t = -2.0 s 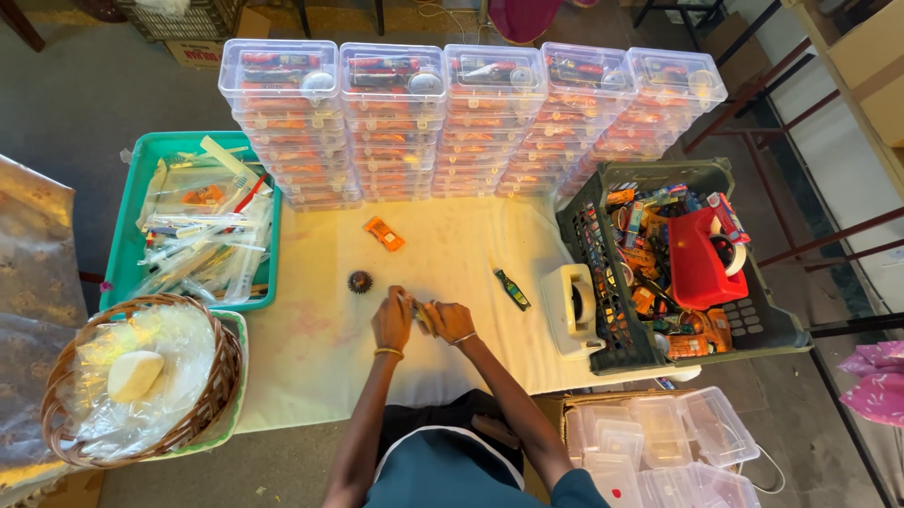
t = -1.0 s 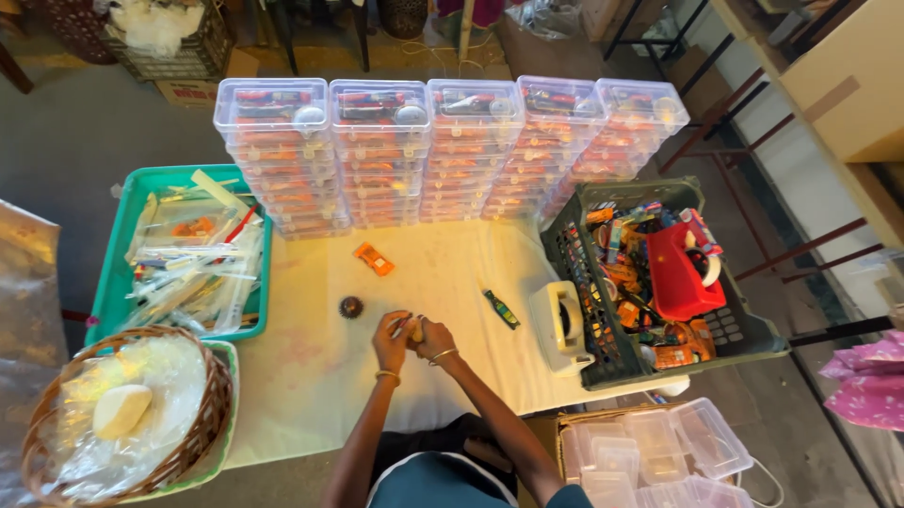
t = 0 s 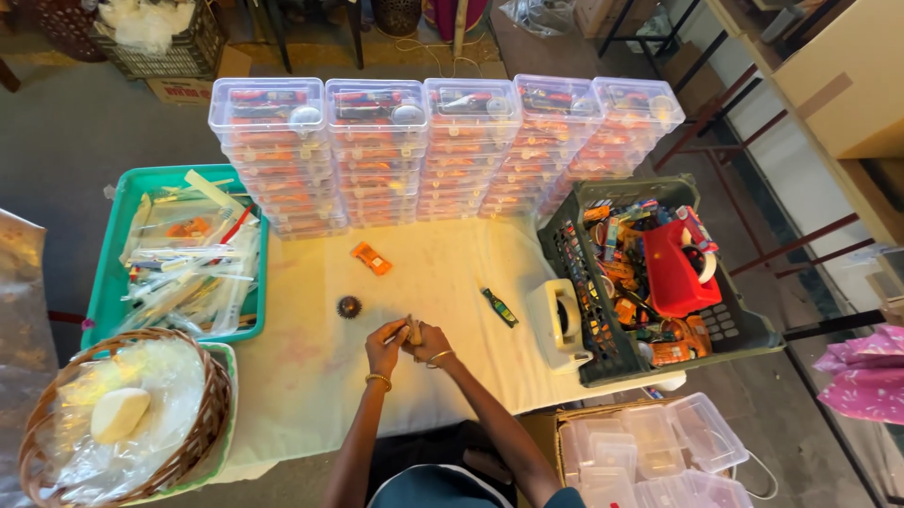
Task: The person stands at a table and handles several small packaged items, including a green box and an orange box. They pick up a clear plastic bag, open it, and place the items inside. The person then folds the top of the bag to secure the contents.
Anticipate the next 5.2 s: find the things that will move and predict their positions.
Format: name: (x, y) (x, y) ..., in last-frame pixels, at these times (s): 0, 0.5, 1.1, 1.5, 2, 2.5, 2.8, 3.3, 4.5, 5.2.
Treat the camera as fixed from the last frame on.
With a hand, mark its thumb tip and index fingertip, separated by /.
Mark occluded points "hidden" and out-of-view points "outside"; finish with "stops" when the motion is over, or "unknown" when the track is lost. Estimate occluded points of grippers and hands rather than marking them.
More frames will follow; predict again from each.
blue and red toothpaste box: (405, 332) (401, 330) (411, 325) (393, 316) (422, 306) (398, 315) (382, 321) (353, 332) (336, 328) (336, 328)
small green bottle: (500, 306) (500, 306) (500, 306) (500, 306) (500, 306) (500, 306) (500, 306) (501, 309) (361, 306) (361, 306)
orange packet: (371, 258) (371, 258) (371, 258) (371, 258) (371, 258) (371, 258) (371, 258) (371, 258) (366, 279) (380, 330)
brown wiping cloth: (414, 333) (420, 332) (434, 343) (421, 325) hidden hidden hidden hidden hidden (413, 330)
left hand: (406, 327)/(403, 319) (387, 323)/(387, 322) (400, 323)/(390, 311) (400, 325)/(406, 317) (409, 338)/(415, 343) (418, 351)/(420, 346) (415, 354)/(417, 342) (352, 343)/(329, 324) (337, 401)/(322, 382) (396, 330)/(397, 325)
right hand: (400, 346)/(410, 340) (407, 333)/(418, 326) (438, 310)/(422, 333) (415, 322)/(422, 317) (397, 356)/(395, 324) (411, 341)/(415, 331) (417, 334)/(415, 329) (514, 308)/(518, 306) (395, 305)/(385, 284) (413, 322)/(421, 318)

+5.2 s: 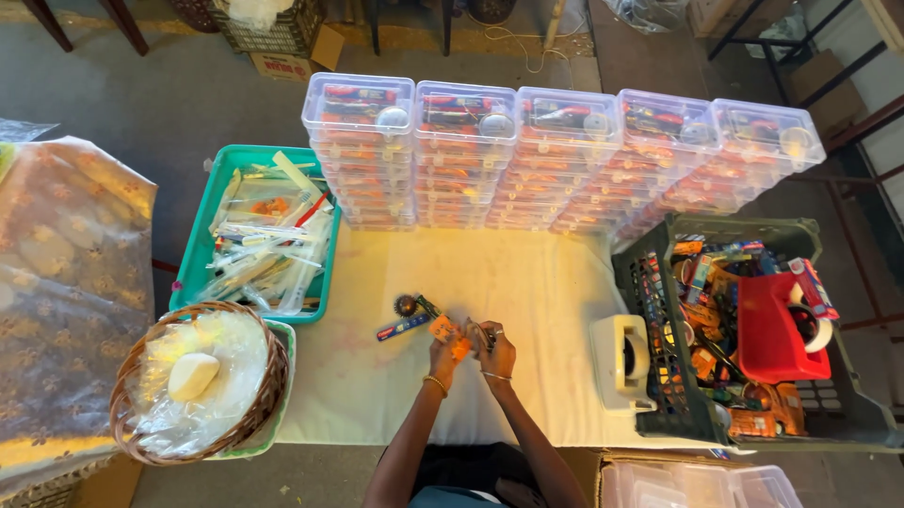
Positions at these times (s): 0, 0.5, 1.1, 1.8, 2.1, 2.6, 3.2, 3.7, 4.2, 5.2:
orange packet: (449, 336) (455, 324) (463, 308) (448, 325) (463, 343) (462, 353) (462, 365) (463, 325) (445, 327) (412, 330)
brown wiping cloth: (476, 336) (479, 334) (482, 331) (470, 336) hidden hidden hidden hidden hidden (563, 347)
left hand: (456, 329)/(456, 323) (449, 328)/(477, 327) (449, 316)/(457, 309) (433, 302)/(454, 300) (458, 318)/(476, 325) (426, 307)/(450, 313) (475, 337)/(479, 340) (458, 322)/(445, 307) (455, 316)/(470, 307) (409, 327)/(398, 316)
right hand: (478, 328)/(486, 324) (459, 345)/(462, 321) (443, 351)/(443, 332) (469, 335)/(473, 301) (455, 335)/(462, 331) (447, 339)/(442, 324) (468, 326)/(465, 325) (484, 320)/(454, 315) (468, 319)/(478, 296) (550, 350)/(573, 339)

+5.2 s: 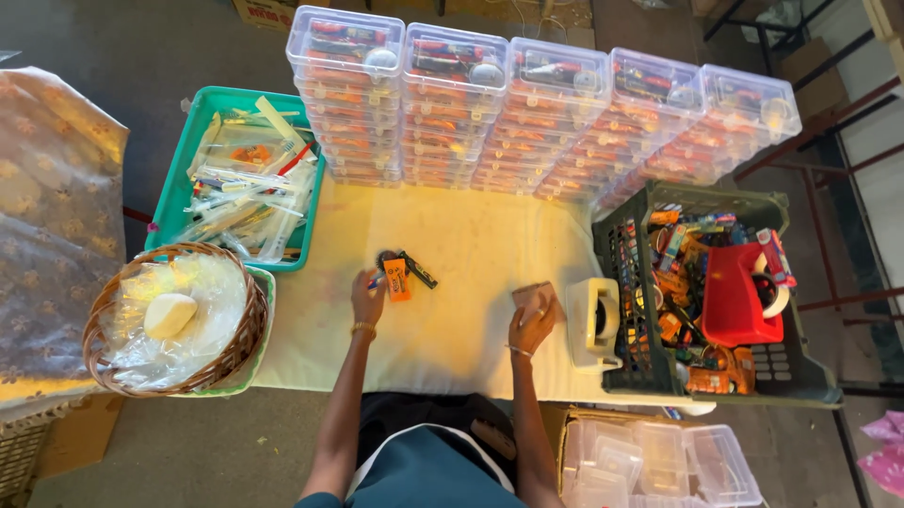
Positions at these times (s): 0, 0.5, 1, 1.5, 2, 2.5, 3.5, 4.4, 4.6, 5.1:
clear plastic bag: hidden hidden hidden hidden hidden (190, 269) (391, 269) (421, 275) (426, 281) (419, 274)
cream-colored rounded block: (169, 315) (169, 315) (169, 315) (186, 306) (199, 301) (197, 305) (148, 318) stops
left hand: (385, 278)/(374, 267) (362, 334)/(355, 322) (276, 339)/(279, 332) (217, 314)/(175, 294) (228, 308)/(183, 289) (219, 320)/(186, 293) (369, 236)/(366, 226) (405, 265)/(407, 265) (413, 285)/(416, 284) (404, 285)/(405, 287)
right hand: (523, 304)/(545, 294) (468, 318)/(472, 303) (350, 275)/(348, 266) (205, 278)/(197, 270) (182, 271)/(184, 265) (183, 258)/(187, 257) (424, 233)/(429, 232) (460, 254)/(462, 254) (476, 255)/(471, 256) (439, 274)/(440, 278)

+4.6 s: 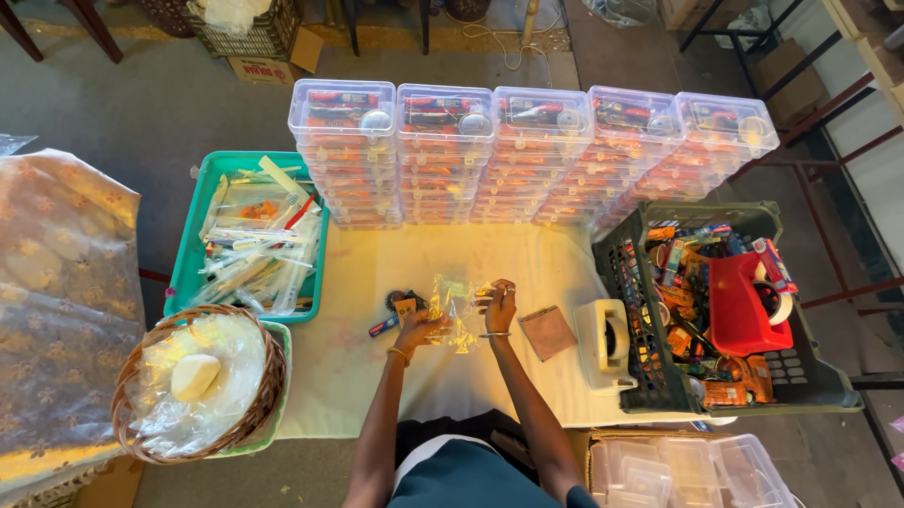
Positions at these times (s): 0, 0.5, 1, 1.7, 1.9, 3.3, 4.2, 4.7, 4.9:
clear plastic bag: (455, 310) (446, 304) (450, 299) (443, 309) (438, 321) (442, 325) (443, 316) (446, 321) (449, 321)
left hand: (443, 315)/(445, 314) (433, 316)/(433, 318) (446, 326)/(446, 324) (415, 320)/(401, 309) (420, 313)/(396, 290) (406, 297)/(409, 301) (414, 312)/(416, 312) (416, 318)/(417, 322) (421, 323)/(421, 329)
right hand: (502, 282)/(496, 282) (466, 302)/(466, 306) (473, 299)/(476, 301) (465, 309)/(473, 310) (453, 324)/(459, 320) (468, 298)/(469, 303) (458, 318)/(468, 322) (464, 327)/(473, 331) (467, 338)/(477, 339)

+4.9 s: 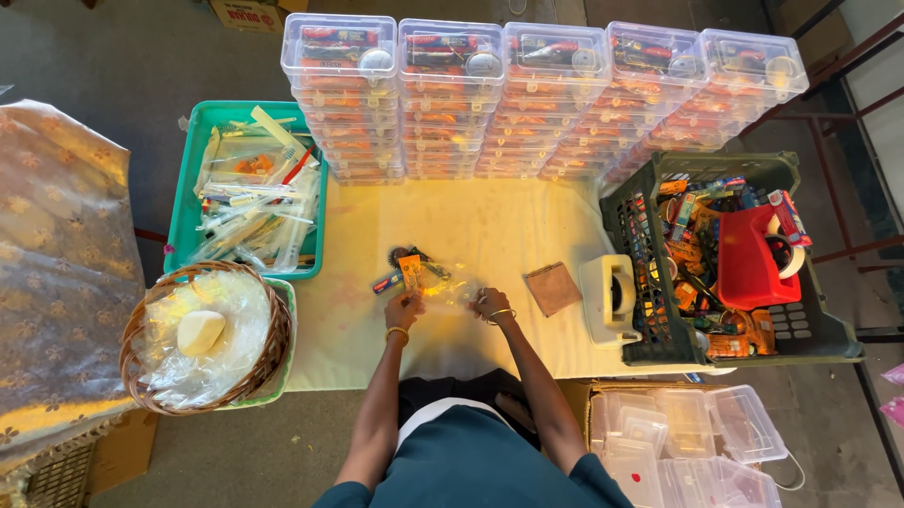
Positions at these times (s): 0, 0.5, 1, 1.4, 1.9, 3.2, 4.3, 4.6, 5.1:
left hand: (419, 289)/(419, 295) (415, 286)/(416, 292) (409, 284)/(411, 285) (413, 284)/(418, 290) (416, 285)/(420, 289) (409, 274)/(416, 274) (413, 269)/(423, 265) stops
right hand: (465, 303)/(475, 305) (462, 296)/(471, 294) (467, 284)/(474, 284) (469, 283)/(476, 280) (470, 284)/(477, 283) (457, 289)/(442, 281) (440, 289)/(423, 287) (442, 284)/(419, 280) (446, 282)/(425, 285)

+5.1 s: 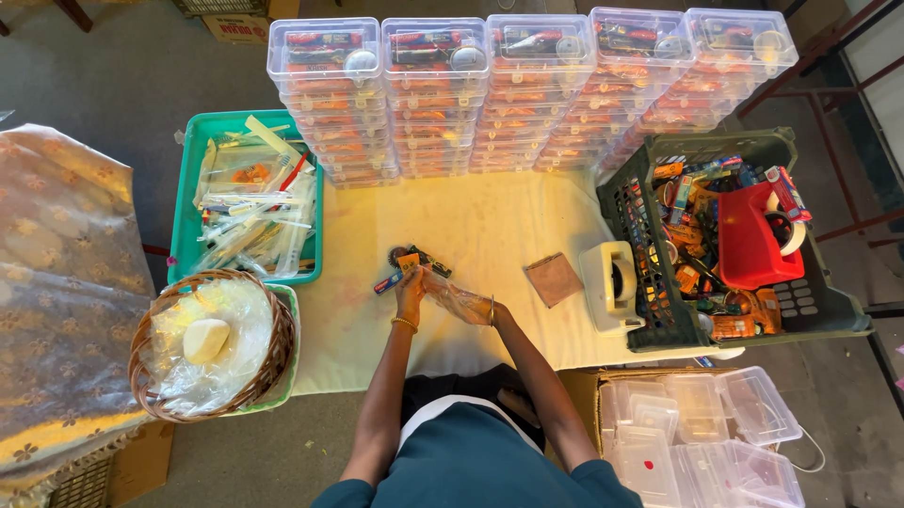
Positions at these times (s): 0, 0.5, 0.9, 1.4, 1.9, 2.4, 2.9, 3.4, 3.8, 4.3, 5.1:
blue and red toothpaste box: (387, 282) (387, 282) (387, 282) (387, 282) (387, 282) (387, 282) (387, 282) (387, 282) (387, 282) (387, 282) (475, 285)
orange packet: (408, 264) (408, 264) (408, 264) (408, 264) (408, 264) (408, 264) (408, 264) (408, 264) (398, 283) (437, 267) (437, 267)
clear plastic bag: (452, 296) (451, 306) (482, 270) (547, 217) (462, 281) (436, 296) (334, 306) (335, 320) (337, 321) (336, 338) (383, 304)
left hand: (418, 266)/(425, 267) (415, 269)/(419, 276) (409, 261)/(406, 251) (403, 259)/(407, 248) (407, 265)/(453, 250) (400, 276)/(431, 253) (318, 301)/(326, 284) (320, 311)/(331, 298) (320, 312)/(329, 300) (317, 330)/(327, 318) (361, 292)/(370, 284)
right hand: (450, 283)/(429, 287) (443, 293)/(445, 270) (451, 285)/(470, 239) (497, 223)/(571, 172) (433, 282)/(454, 235) (419, 312)/(415, 286) (445, 316)/(445, 297) (442, 296)/(432, 275) (418, 299)/(403, 284) (407, 288)/(410, 257) (488, 290)/(485, 289)

